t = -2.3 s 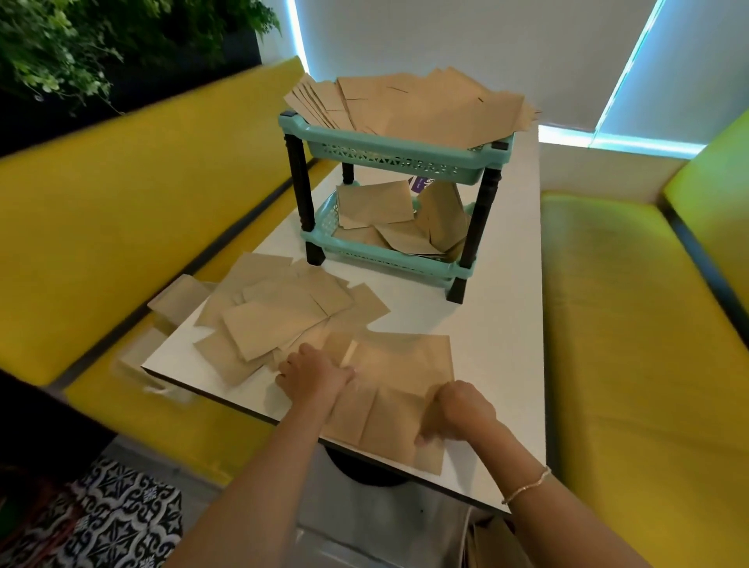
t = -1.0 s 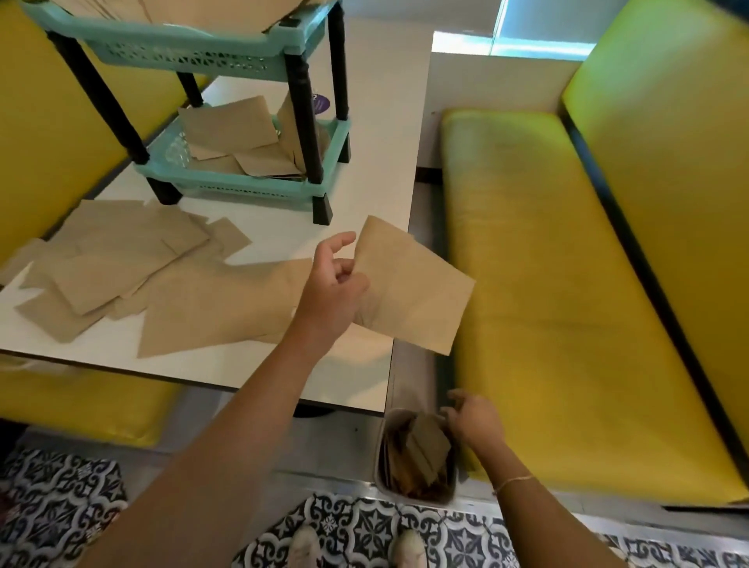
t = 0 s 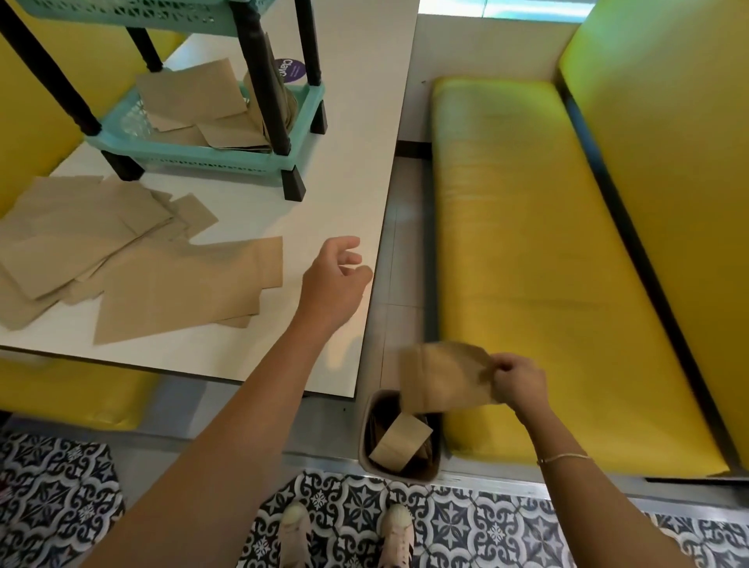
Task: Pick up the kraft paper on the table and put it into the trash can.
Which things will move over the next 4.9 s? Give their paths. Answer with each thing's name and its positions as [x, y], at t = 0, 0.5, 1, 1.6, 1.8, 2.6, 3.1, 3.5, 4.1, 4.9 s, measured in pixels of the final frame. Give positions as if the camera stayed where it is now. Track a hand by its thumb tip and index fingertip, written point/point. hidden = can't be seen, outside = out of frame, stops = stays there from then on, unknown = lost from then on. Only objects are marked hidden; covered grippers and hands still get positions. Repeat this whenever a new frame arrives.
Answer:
kraft paper bag: [447, 377] [412, 434] hidden hidden hidden hidden hidden hidden hidden hidden
kraft paper bag: [178, 290] [178, 290] [178, 290] [240, 281] [244, 285] [309, 213] [442, 258] [416, 415] [400, 434] hidden
kraft paper bag: hidden hidden hidden hidden hidden [228, 294] [249, 180] [344, 259] [398, 293] [414, 427]
left hand: [364, 262]/[359, 236] [357, 269]/[353, 243] [331, 267]/[335, 249] [216, 287]/[206, 273] [193, 281]/[189, 260] [175, 288]/[136, 268] [209, 172]/[202, 148] [318, 258]/[311, 239] [361, 283]/[358, 264] [362, 279]/[359, 263]
right hand: [501, 376]/[480, 365] [417, 418]/[409, 404] [407, 312]/[403, 307] [228, 287]/[264, 268] [231, 296]/[276, 266] [365, 212]/[367, 208] [499, 281]/[485, 263] [452, 400]/[445, 395] [455, 299]/[456, 280] [425, 415]/[418, 398]

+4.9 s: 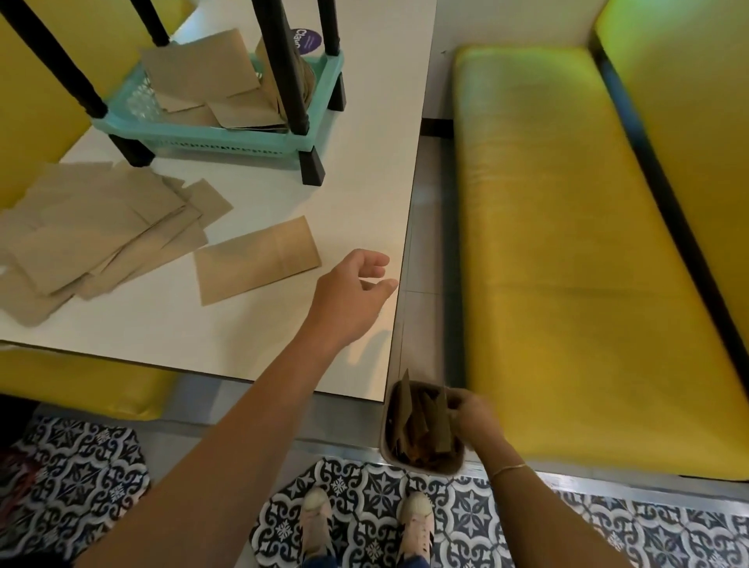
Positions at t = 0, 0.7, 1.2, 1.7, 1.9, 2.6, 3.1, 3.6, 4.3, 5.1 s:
kraft paper bag: [439, 422] [390, 446] [390, 446] [390, 446] [390, 446] [407, 444] [417, 459] [421, 475] [430, 445] [439, 432]
small kraft paper bag: [258, 260] [258, 260] [235, 254] [314, 263] [446, 261] [453, 401] [438, 425] [435, 441] [442, 441] hidden
left hand: [391, 272]/[387, 254] [361, 264]/[357, 250] [262, 266]/[239, 250] [343, 285]/[338, 261] [406, 292]/[405, 270] [380, 454]/[360, 443] [386, 457]/[385, 466] [417, 479]/[415, 480] [420, 427]/[424, 425] [441, 369]/[442, 365]
right hand: [453, 412]/[444, 393] [455, 335]/[449, 326] [310, 237]/[337, 222] [369, 277]/[378, 277] [485, 282]/[492, 266] [473, 406]/[459, 394] [457, 431]/[444, 418] [455, 446]/[442, 440] [451, 454]/[443, 446] [461, 377]/[454, 369]

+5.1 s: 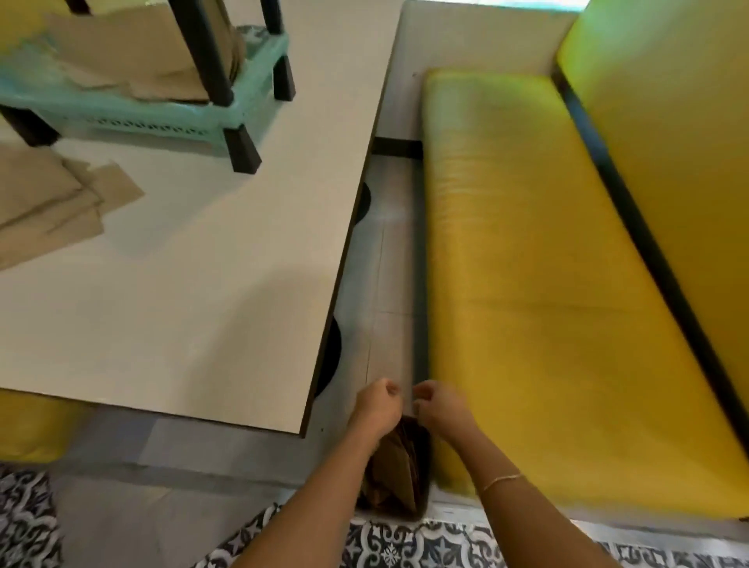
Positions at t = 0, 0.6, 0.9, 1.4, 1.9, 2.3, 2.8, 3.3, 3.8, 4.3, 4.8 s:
kraft paper bag: [29, 187] [29, 187] outside [25, 239] outside [52, 219] [89, 174] [474, 349] [374, 507] [374, 507] hidden
small kraft paper bag: hidden hidden hidden hidden outside outside outside [275, 267] [352, 333] [410, 390] [409, 477]
left hand: [398, 391]/[400, 386] [218, 169]/[232, 161] outside outside outside outside outside [272, 236]/[283, 216] [350, 307]/[351, 281] [393, 368]/[410, 333] [395, 316]/[399, 288]
right hand: [420, 400]/[413, 390] [290, 186]/[286, 179] [131, 188]/[129, 190] [88, 175]/[87, 179] outside/[9, 103] [120, 167]/[141, 165] [243, 151]/[234, 151] [546, 342]/[531, 319] [424, 436]/[438, 409] [452, 378]/[451, 372] [447, 456]/[440, 445]

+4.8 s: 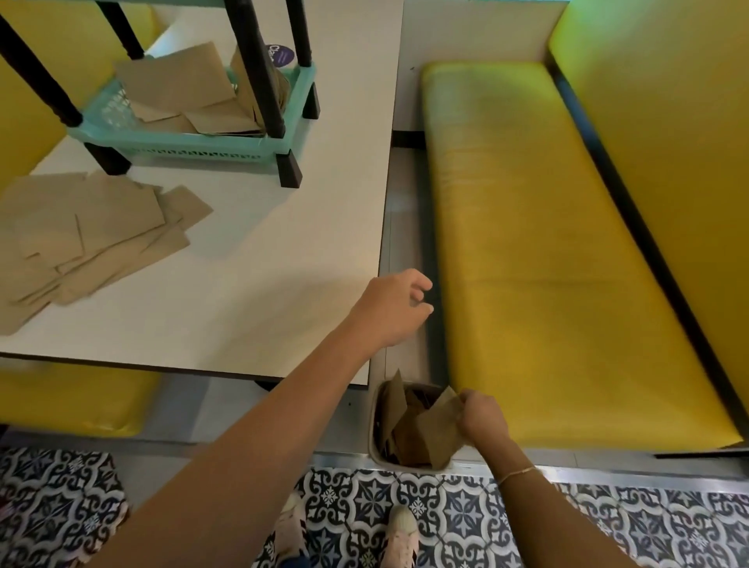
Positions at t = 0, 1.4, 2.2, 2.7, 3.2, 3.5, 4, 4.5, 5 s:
kraft paper bag: hidden [117, 257] [135, 216] [168, 214] [239, 203] [418, 283] [465, 391] [404, 408] hidden
small kraft paper bag: hidden hidden [68, 279] [77, 276] [213, 179] [373, 268] [450, 405] hidden hidden
left hand: [431, 299]/[430, 278] [95, 242]/[49, 209] [103, 228]/[72, 193] [94, 225]/[75, 206] [209, 172]/[196, 161] [402, 243]/[391, 237] [453, 265]/[449, 259] [421, 247]/[418, 237] [226, 192]/[228, 186]
right hand: [469, 408]/[462, 402] [154, 219]/[181, 201] [207, 211]/[199, 203] [228, 194]/[224, 190] [294, 171]/[296, 170] [454, 250]/[473, 235] [474, 374]/[469, 359] [453, 349]/[448, 345] [283, 194]/[283, 189]

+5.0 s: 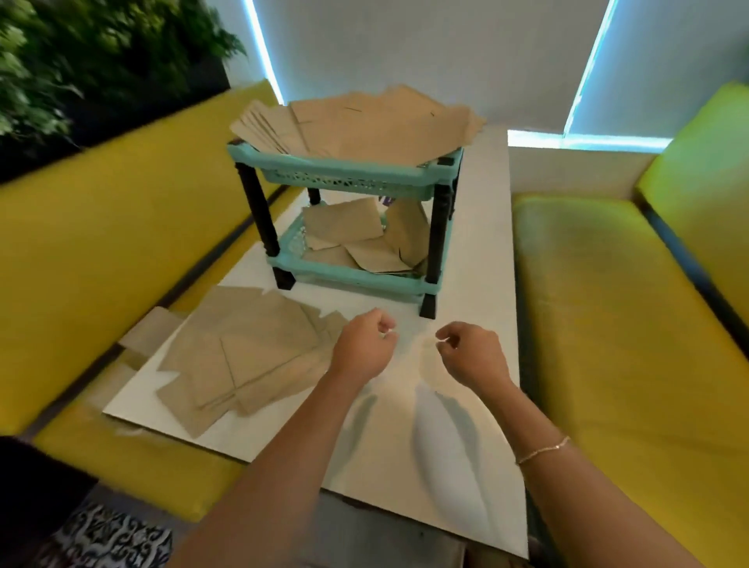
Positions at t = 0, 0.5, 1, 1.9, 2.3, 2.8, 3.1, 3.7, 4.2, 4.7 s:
kraft paper bag: [267, 340] [272, 345] [284, 340] [558, 416] [664, 545] outside hidden hidden hidden hidden
kraft paper bag: hidden hidden [222, 370] [483, 337] [585, 388] [591, 416] [625, 458] outside outside hidden
left hand: [394, 330]/[393, 323] [268, 356]/[240, 323] [266, 325]/[264, 313] [461, 315]/[453, 316] [543, 382]/[533, 362] [547, 408]/[537, 392] [585, 440]/[582, 425] [576, 429]/[573, 412] [543, 401]/[542, 387] [345, 330]/[345, 314]
right hand: [441, 336]/[436, 329] [341, 341]/[336, 337] [297, 321]/[316, 303] [620, 412]/[607, 389] [724, 545]/[693, 516] [576, 538]/[581, 519] [639, 446]/[668, 405] [614, 551]/[600, 541] [564, 461]/[556, 447] [412, 308]/[409, 302]

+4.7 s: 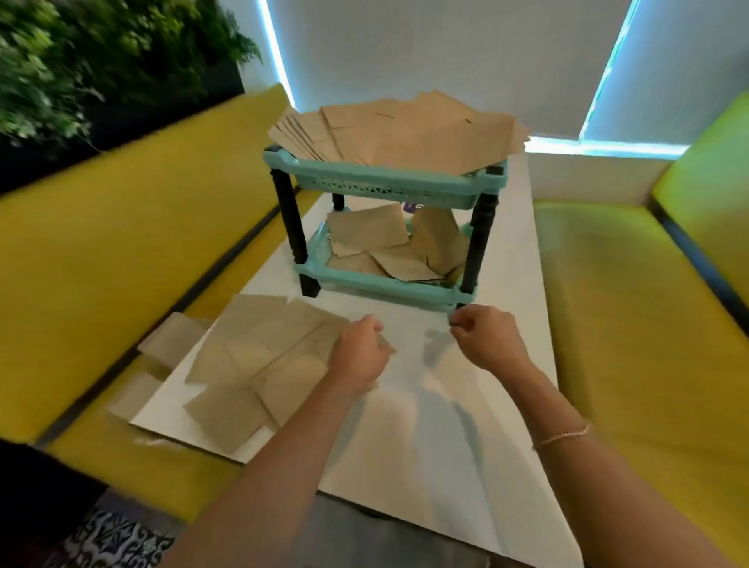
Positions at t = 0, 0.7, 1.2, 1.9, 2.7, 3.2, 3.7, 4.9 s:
kraft paper bag: [298, 382] [338, 382] [370, 396] [699, 525] hidden hidden hidden hidden
small kraft paper bag: hidden hidden [362, 360] [665, 482] hidden hidden hidden hidden
small kraft paper bag: hidden hidden hidden [354, 364] [354, 364] [354, 364] [339, 370] [343, 383]
left hand: [382, 341]/[380, 325] [353, 351]/[349, 348] [360, 373]/[373, 357] [616, 410]/[614, 394] [565, 384]/[561, 374] [331, 331]/[330, 324] [293, 352]/[261, 320] [248, 367]/[207, 348]
right hand: [454, 320]/[449, 313] [359, 375]/[371, 354] [395, 383]/[408, 363] [741, 517]/[732, 523] [589, 447]/[582, 431] [427, 353]/[423, 343] [360, 338]/[358, 335] [365, 354]/[365, 343]

